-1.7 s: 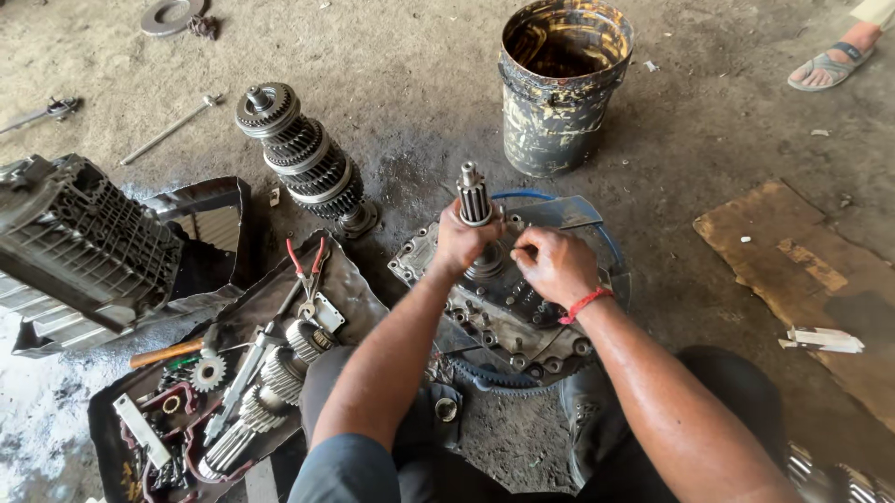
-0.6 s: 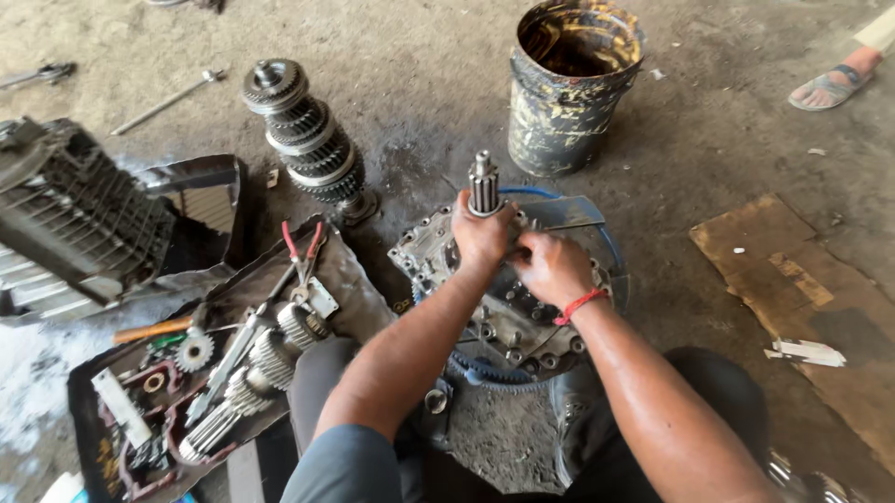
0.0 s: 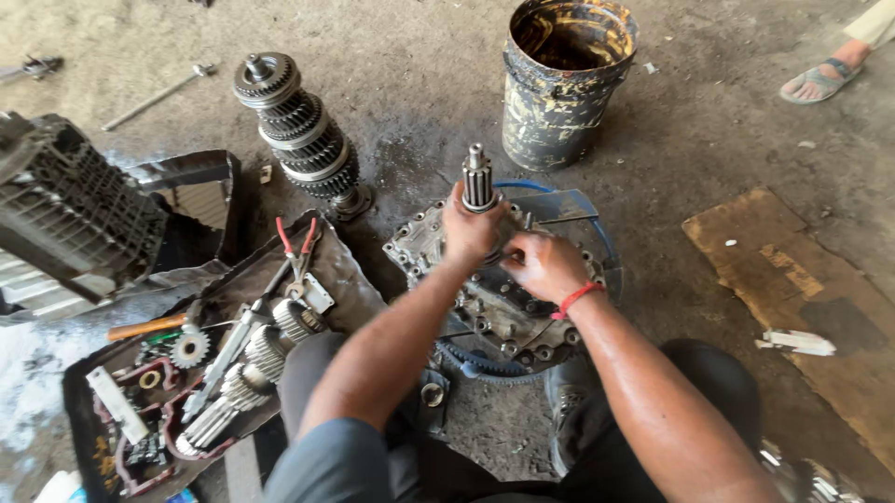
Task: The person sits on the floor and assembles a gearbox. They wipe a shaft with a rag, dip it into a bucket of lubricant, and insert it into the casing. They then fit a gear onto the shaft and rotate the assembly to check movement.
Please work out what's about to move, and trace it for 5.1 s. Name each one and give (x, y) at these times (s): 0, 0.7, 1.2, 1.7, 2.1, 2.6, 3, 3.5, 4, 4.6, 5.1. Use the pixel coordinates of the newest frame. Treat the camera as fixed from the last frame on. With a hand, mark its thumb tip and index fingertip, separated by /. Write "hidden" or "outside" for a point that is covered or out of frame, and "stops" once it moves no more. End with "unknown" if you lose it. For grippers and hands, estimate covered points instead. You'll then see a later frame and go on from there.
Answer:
left hand: (503, 205)/(486, 193) (507, 206)/(491, 192) (498, 232)/(500, 205) (490, 210)/(477, 192) (508, 202)/(495, 187) (501, 224)/(507, 197) (501, 194)/(480, 186) (480, 220)/(483, 198) (486, 212)/(484, 196) (499, 193)/(478, 180) (502, 198)/(486, 185)
right hand: (500, 263)/(507, 254) (502, 269)/(507, 253) (499, 276)/(505, 258) (494, 280)/(499, 261) (510, 279)/(513, 259) (512, 278)/(513, 259) (510, 286)/(509, 269) (494, 291)/(492, 272) stops

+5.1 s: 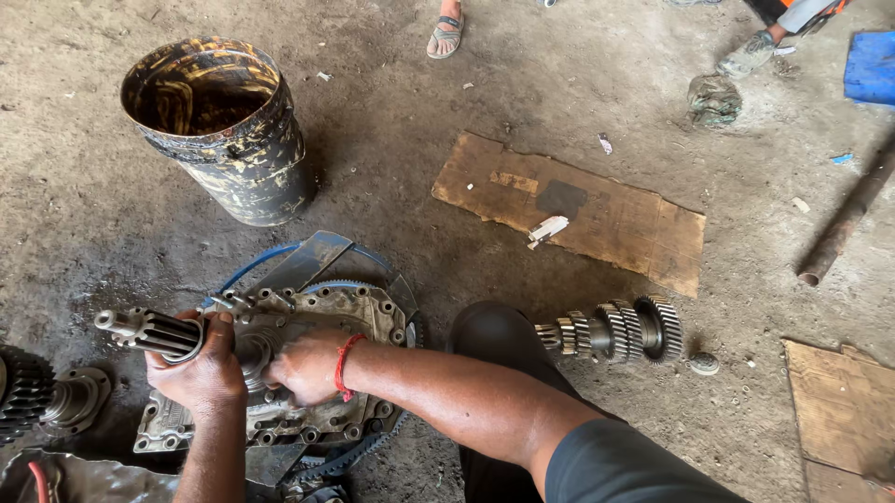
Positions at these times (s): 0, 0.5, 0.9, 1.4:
left hand: (221, 317)/(189, 317) (217, 326)/(192, 321) (236, 350)/(226, 337) (226, 335)/(195, 328)
right hand: (295, 403)/(280, 388) (296, 406)/(278, 389) (288, 418)/(267, 397) (299, 434)/(277, 409)

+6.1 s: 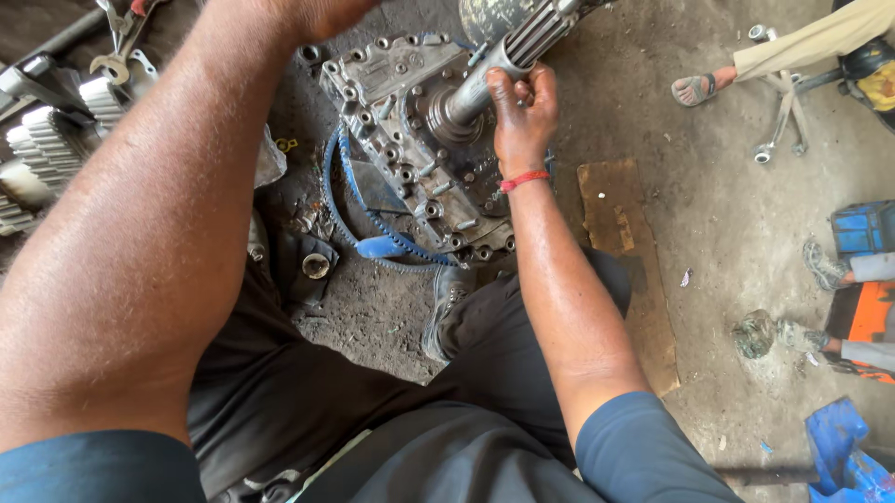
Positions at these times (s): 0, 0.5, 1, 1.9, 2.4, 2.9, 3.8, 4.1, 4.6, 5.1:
splined steel input shaft: (501, 67) (499, 71) (495, 75) (498, 75) (475, 62) stops
dark grey sandpaper piece: hidden hidden hidden outside hidden hidden (469, 141) (450, 146) (443, 110) (440, 110)
right hand: (493, 75)/(511, 68) (472, 79)/(535, 52) (476, 86)/(547, 58) (453, 111)/(527, 65) (459, 118)/(509, 77) (523, 64)/(532, 57) (510, 162)/(505, 151) (469, 160)/(482, 150) (458, 129)/(468, 123) (454, 117)/(483, 111)

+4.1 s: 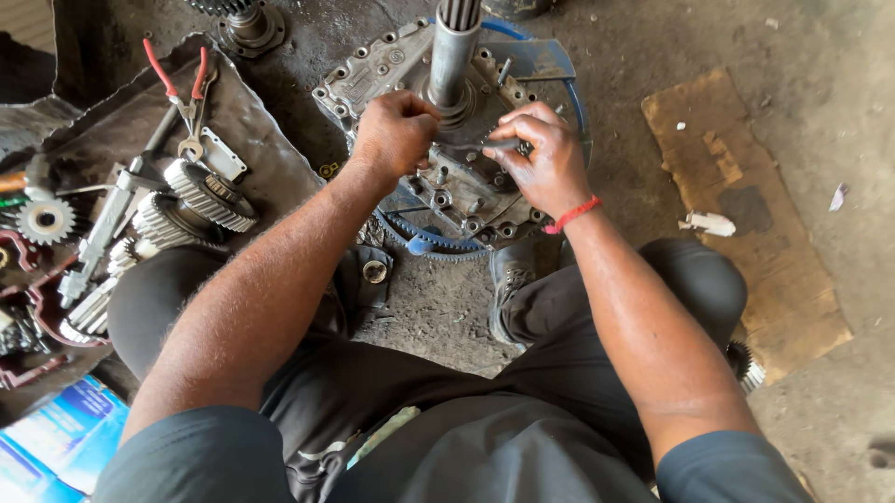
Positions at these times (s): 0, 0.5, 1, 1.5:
dark grey sandpaper piece: (466, 142) (456, 108) stops
left hand: (428, 127)/(434, 120) (422, 105)/(416, 97) (431, 98)/(417, 69) (437, 102)/(424, 87)
right hand: (486, 150)/(495, 137) (477, 120)/(486, 110) (472, 109)/(500, 92) (437, 111)/(473, 75)

